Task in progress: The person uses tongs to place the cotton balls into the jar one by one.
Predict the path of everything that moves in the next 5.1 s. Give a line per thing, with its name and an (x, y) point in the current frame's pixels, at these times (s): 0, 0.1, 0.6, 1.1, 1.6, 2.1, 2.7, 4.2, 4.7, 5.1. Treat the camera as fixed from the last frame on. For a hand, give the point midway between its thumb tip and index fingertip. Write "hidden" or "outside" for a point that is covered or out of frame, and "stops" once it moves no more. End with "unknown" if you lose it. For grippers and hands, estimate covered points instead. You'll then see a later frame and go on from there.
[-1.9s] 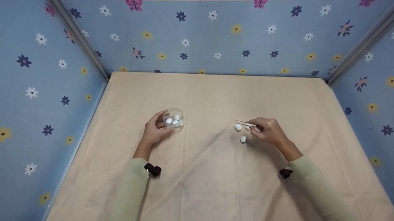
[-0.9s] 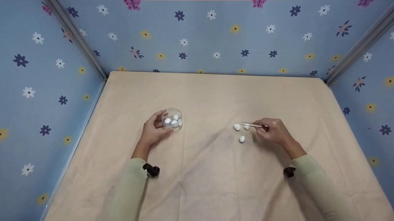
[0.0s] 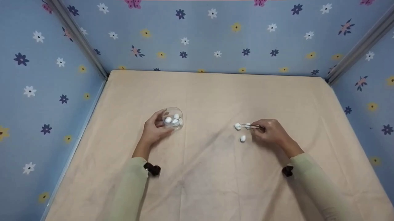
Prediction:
metal tweezers: (251, 126) (250, 127) (250, 128) (252, 126) (253, 122) (251, 121) (243, 119) (215, 112) (206, 111) (197, 111)
white cotton ball: (238, 126) (238, 126) (237, 127) (239, 125) (239, 121) (236, 120) (228, 118) (201, 112) (192, 111) (184, 111)
right hand: (248, 125) (247, 125) (246, 126) (249, 124) (251, 120) (248, 120) (239, 117) (213, 110) (203, 109) (196, 109)

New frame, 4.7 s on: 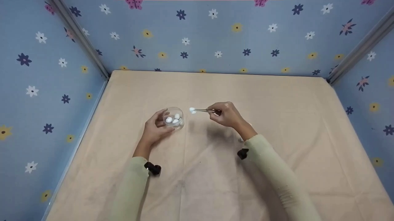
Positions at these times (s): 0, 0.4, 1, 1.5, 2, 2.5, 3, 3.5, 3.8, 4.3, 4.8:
metal tweezers: (206, 110) (198, 111) (189, 113) (187, 113) (187, 114) (192, 113) (198, 111) (206, 115) (211, 116) (224, 115) (235, 116)
white cotton ball: (193, 110) (185, 111) (177, 112) (174, 113) (178, 116) stops
right hand: (204, 109) (196, 109) (188, 111) (186, 112) (185, 112) (190, 111) (196, 109) (202, 114) (208, 114) (220, 114) (231, 116)

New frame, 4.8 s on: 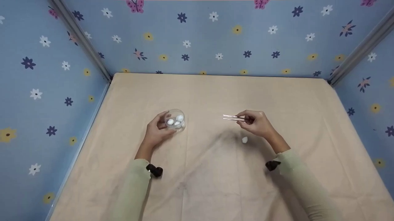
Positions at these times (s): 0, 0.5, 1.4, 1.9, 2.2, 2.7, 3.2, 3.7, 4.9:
metal tweezers: (236, 118) (249, 120) (263, 126) (262, 128) (263, 128) (263, 129) (263, 129) (264, 125) (261, 120)
white cotton ball: (250, 128) (250, 128) (250, 128) (250, 128) (250, 128) (249, 128) (249, 128) (250, 124) (247, 119)
right hand: (232, 118) (244, 120) (258, 124) (258, 127) (258, 128) (258, 128) (258, 128) (260, 124) (257, 118)

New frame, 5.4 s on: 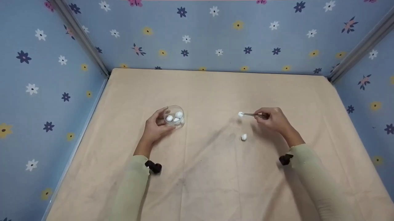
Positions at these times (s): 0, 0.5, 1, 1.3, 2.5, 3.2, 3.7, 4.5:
metal tweezers: (254, 115) (249, 112) (242, 110) (239, 109) (219, 108) (205, 108) (195, 109) (188, 111)
white cotton ball: (241, 114) (235, 112) (229, 110) (225, 108) (206, 109) (192, 109) (182, 110) (175, 113)
right hand: (250, 114) (245, 111) (239, 110) (234, 108) (215, 107) (202, 106) (192, 107) (185, 109)

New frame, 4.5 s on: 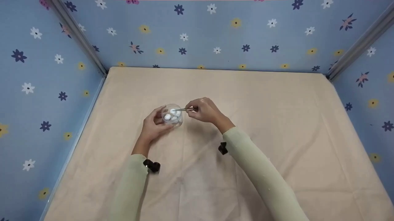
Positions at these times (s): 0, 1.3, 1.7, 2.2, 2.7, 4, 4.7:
metal tweezers: (186, 109) (187, 110) (190, 110) (201, 107) (211, 108) (239, 116) (254, 127)
right hand: (182, 108) (185, 108) (188, 109) (198, 106) (207, 107) (236, 114) (250, 125)

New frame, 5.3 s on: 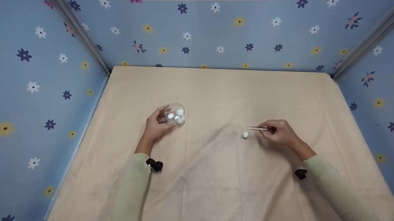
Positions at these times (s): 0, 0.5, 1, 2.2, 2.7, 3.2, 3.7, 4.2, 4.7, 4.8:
metal tweezers: (260, 128) (259, 133) (259, 134) (261, 129) (262, 122) (260, 118) (255, 114) (251, 110) (246, 108) (244, 108)
white cotton ball: (245, 134) (245, 134) (245, 136) (247, 129) (247, 120) (245, 116) (241, 113) (236, 109) (231, 107) (230, 106)
right hand: (255, 127) (255, 132) (254, 133) (256, 128) (257, 120) (255, 117) (251, 113) (246, 109) (240, 107) (239, 107)

